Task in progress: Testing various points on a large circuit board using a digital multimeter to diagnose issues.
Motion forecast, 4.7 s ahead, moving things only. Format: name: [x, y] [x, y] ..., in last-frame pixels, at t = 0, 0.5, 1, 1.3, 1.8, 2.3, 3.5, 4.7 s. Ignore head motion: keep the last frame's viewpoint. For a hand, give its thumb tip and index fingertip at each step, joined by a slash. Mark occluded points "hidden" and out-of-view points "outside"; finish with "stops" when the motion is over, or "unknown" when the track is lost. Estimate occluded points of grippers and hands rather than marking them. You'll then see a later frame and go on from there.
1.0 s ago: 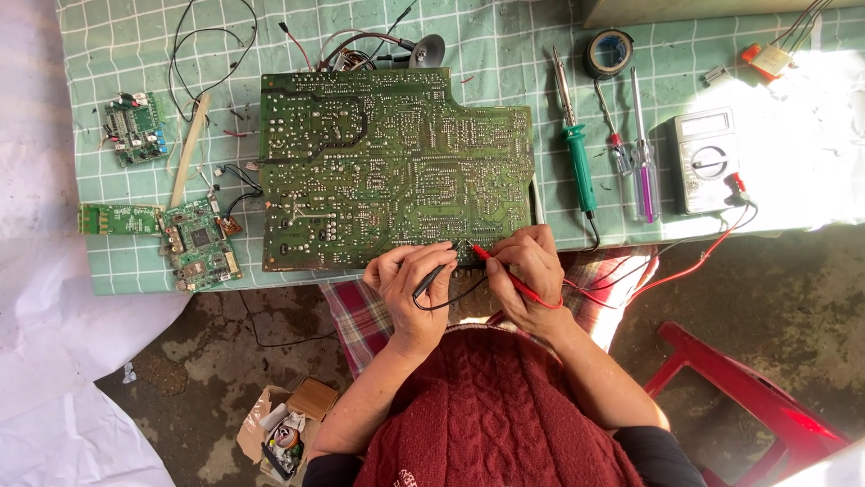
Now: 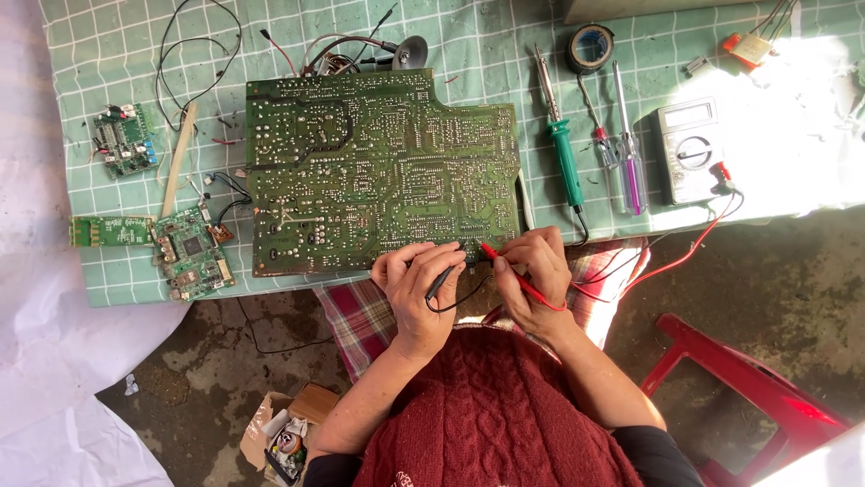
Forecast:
red multimeter probe: [514, 273] [509, 271] [510, 270] [510, 271] [533, 277] [519, 274] [543, 269] [550, 226]
black multimeter probe: [441, 279] [441, 277] [441, 277] [442, 278] [452, 281] [452, 277] [451, 274] [473, 243]
left hand: [462, 260]/[462, 257] [465, 257]/[465, 256] [464, 257]/[464, 257] [464, 257]/[464, 257] [473, 261]/[475, 260] [474, 256]/[477, 257] [475, 259]/[475, 258] [496, 232]/[495, 228]
right hand: [497, 258]/[504, 263] [495, 257]/[501, 264] [495, 257]/[501, 264] [496, 258]/[502, 265] [518, 259]/[523, 265] [503, 257]/[508, 264] [532, 251]/[533, 262] [546, 202]/[546, 223]

